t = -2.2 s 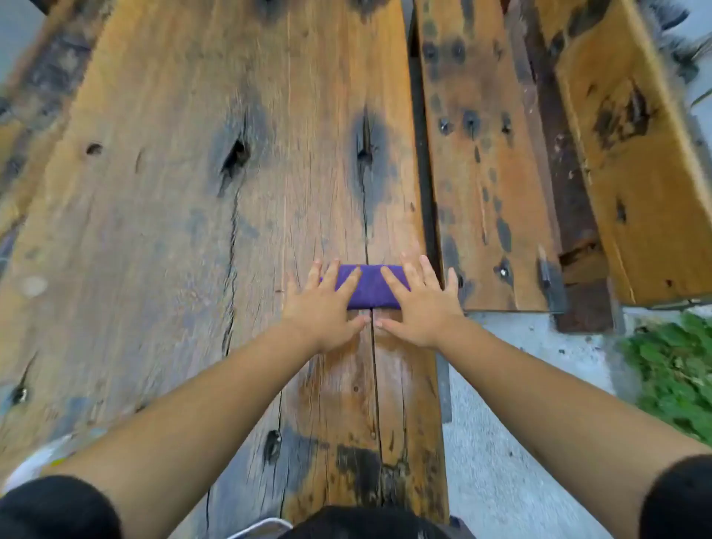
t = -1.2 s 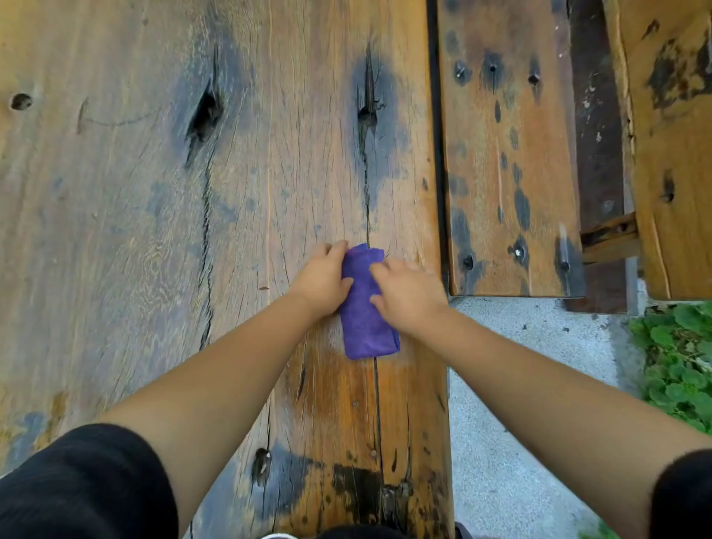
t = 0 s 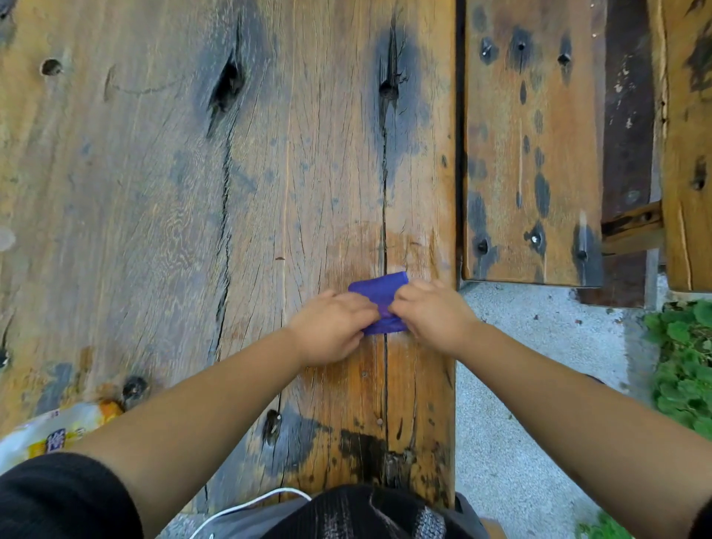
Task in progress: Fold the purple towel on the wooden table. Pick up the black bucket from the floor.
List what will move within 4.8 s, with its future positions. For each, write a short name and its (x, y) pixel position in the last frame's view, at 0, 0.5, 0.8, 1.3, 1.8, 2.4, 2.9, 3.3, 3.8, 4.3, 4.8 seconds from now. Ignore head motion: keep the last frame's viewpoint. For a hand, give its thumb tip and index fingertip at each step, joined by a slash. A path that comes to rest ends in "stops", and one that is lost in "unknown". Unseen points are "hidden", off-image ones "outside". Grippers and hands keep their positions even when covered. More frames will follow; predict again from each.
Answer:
purple towel: (380, 298) (379, 304) (388, 314) (468, 386) outside outside outside (662, 537) (608, 465) (662, 470) (650, 434)
left hand: (359, 330)/(376, 315) (373, 312)/(354, 286) (377, 321)/(365, 305) (455, 389)/(469, 372) outside outside outside (665, 535)/(667, 525) (607, 462)/(610, 455) (599, 446)/(599, 445) (595, 399)/(609, 407)
right hand: (406, 320)/(394, 313) (385, 305)/(386, 272) (395, 320)/(407, 307) (475, 392)/(478, 363) outside outside outside (658, 537)/(665, 532) (611, 466)/(613, 462) (664, 474)/(680, 477) (643, 433)/(667, 435)

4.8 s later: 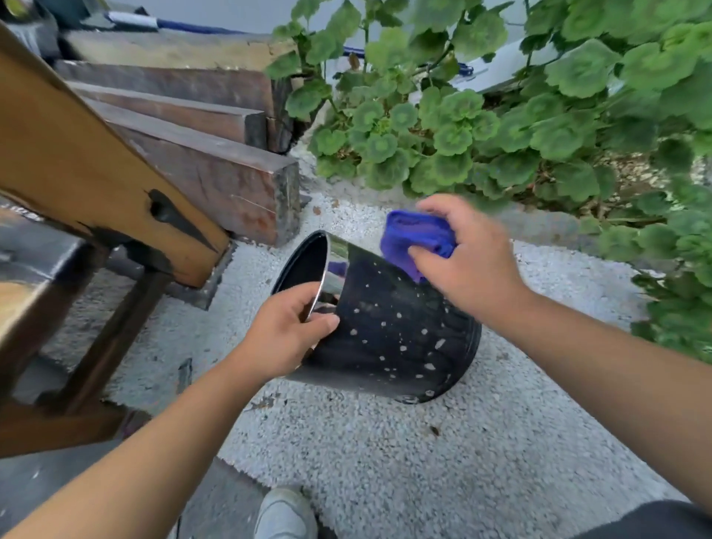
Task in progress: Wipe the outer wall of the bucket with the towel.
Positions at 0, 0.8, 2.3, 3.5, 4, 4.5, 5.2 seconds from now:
purple towel: (414, 238) (376, 294) (374, 281) (404, 278) (400, 286) (306, 307) (402, 305)
black bucket with silver rim: (378, 320) (354, 324) (352, 316) (342, 314) (344, 333) (348, 334) (341, 333)
left hand: (334, 318)/(351, 296) (305, 316)/(295, 272) (321, 325)/(290, 270) (306, 317)/(291, 276) (323, 313)/(287, 268) (309, 314)/(285, 273) (318, 309)/(298, 281)
right hand: (415, 250)/(413, 206) (379, 298)/(381, 283) (368, 284)/(379, 257) (396, 277)/(401, 261) (398, 287)/(399, 270) (301, 323)/(300, 294) (395, 311)/(401, 291)

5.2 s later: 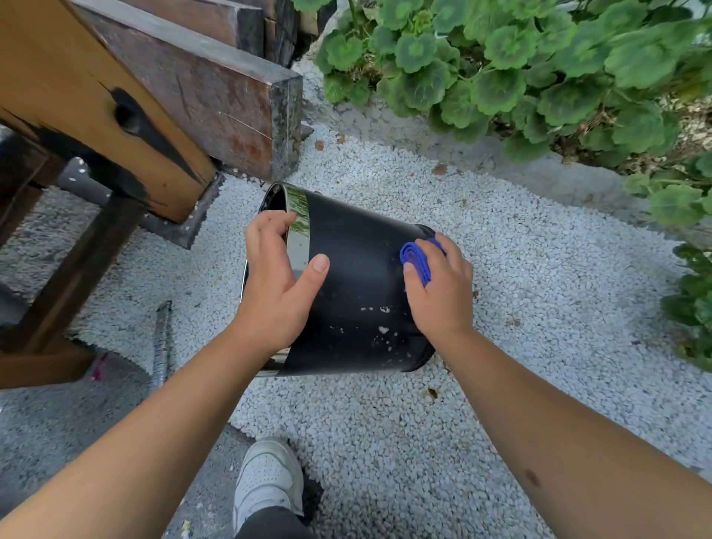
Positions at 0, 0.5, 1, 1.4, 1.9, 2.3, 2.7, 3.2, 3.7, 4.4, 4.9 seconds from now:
purple towel: (416, 258) (386, 244) (367, 257) (417, 265) (376, 241) (373, 258) (416, 271) (418, 245) (360, 227) (426, 260) (406, 236)
black bucket with silver rim: (345, 283) (349, 279) (347, 274) (345, 276) (346, 270) (347, 268) (344, 272) (338, 267) (340, 261) (350, 258) (331, 273)
left hand: (326, 250)/(299, 216) (338, 269)/(308, 211) (319, 258)/(289, 206) (313, 283)/(293, 227) (323, 261)/(298, 209) (315, 256)/(290, 208) (317, 311)/(294, 239) (336, 291)/(309, 199) (326, 235)/(302, 194) (335, 272)/(326, 202) (286, 296)/(265, 227)
right hand: (409, 263)/(416, 241) (376, 244)/(388, 214) (360, 263)/(367, 242) (406, 267)/(416, 244) (370, 255)/(373, 216) (365, 270)/(371, 248) (406, 275)/(415, 254) (409, 245)/(412, 228) (353, 234)/(355, 193) (417, 259)/(426, 242) (394, 235)/(401, 222)

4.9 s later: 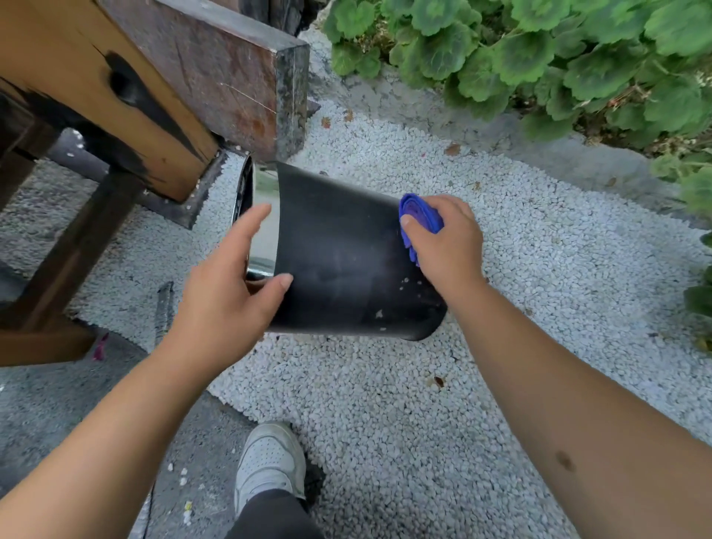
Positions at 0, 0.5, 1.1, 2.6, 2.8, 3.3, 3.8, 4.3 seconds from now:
purple towel: (418, 218) (413, 214) (344, 224) (430, 228) (446, 228) (435, 214) (337, 200) (426, 216)
black bucket with silver rim: (339, 253) (354, 276) (348, 278) (361, 248) (362, 242) (357, 235) (363, 257) (353, 250)
left hand: (291, 277)/(270, 202) (324, 266)/(291, 183) (291, 242)/(279, 171) (316, 246)/(331, 154) (324, 250)/(315, 176) (320, 246)/(296, 166) (319, 244)/(284, 155) (312, 242)/(275, 155)
right hand: (406, 216)/(413, 203) (411, 220)/(407, 204) (322, 221)/(332, 208) (416, 227)/(424, 211) (431, 225)/(439, 210) (442, 183)/(436, 185) (325, 206)/(336, 175) (417, 218)/(423, 198)

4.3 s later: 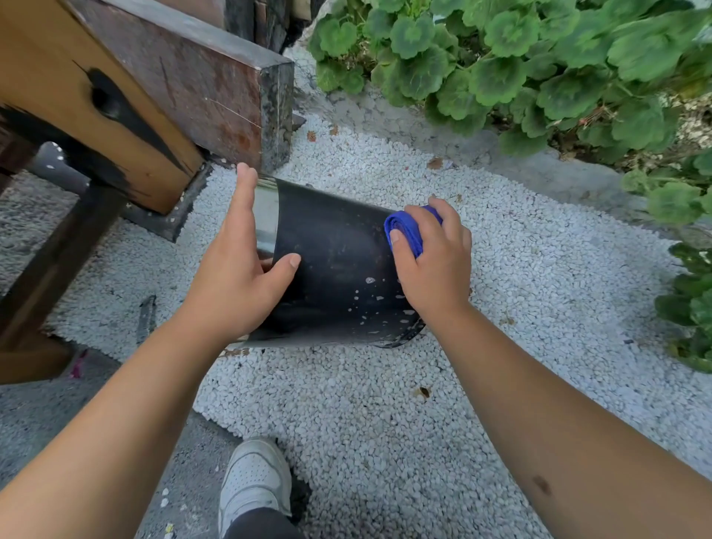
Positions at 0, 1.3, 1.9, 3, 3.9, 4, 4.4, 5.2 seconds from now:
purple towel: (406, 230) (413, 237) (406, 230) (401, 250) (382, 252) (393, 253) (384, 248) (393, 255)
black bucket with silver rim: (334, 264) (336, 251) (332, 276) (328, 278) (325, 277) (325, 276) (319, 271) (322, 276)
left hand: (294, 257)/(255, 172) (300, 224)/(276, 154) (297, 273)/(296, 227) (306, 264)/(264, 200) (278, 284)/(255, 244) (282, 306)/(257, 245) (294, 303)/(293, 249) (311, 280)/(270, 214)
right hand: (397, 232)/(404, 212) (399, 240)/(409, 215) (397, 224)/(399, 206) (391, 256)/(398, 236) (372, 259)/(382, 237) (382, 258)/(391, 237) (377, 240)/(387, 212) (385, 258)/(394, 239)

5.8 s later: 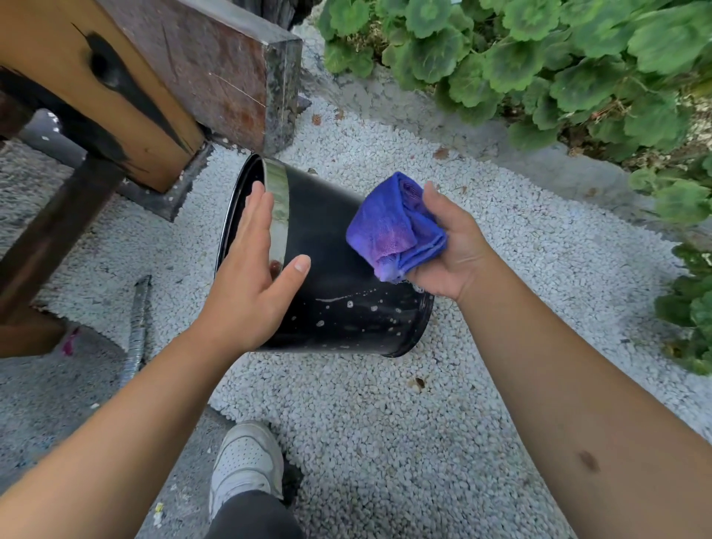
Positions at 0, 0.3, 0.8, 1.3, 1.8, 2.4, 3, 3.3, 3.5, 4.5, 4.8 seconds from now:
purple towel: (395, 228) (363, 252) (368, 224) (400, 231) (302, 259) (410, 256) (319, 214) (338, 224) (399, 235) (394, 193) (350, 170)
left hand: (305, 256)/(266, 193) (304, 252)/(267, 192) (311, 247)/(273, 187) (305, 249)/(270, 190) (289, 245)/(258, 197) (278, 303)/(263, 233) (332, 245)/(312, 199) (316, 242)/(287, 197) (301, 245)/(278, 193) (320, 264)/(282, 175) (326, 255)/(297, 179)
right hand: (411, 198)/(380, 204) (354, 251)/(350, 232) (364, 196)/(379, 183) (394, 236)/(394, 222) (301, 285)/(294, 257) (402, 269)/(407, 244) (313, 231)/(316, 195) (329, 242)/(334, 209) (390, 247)/(393, 220) (386, 198)/(388, 170) (346, 176)/(341, 144)

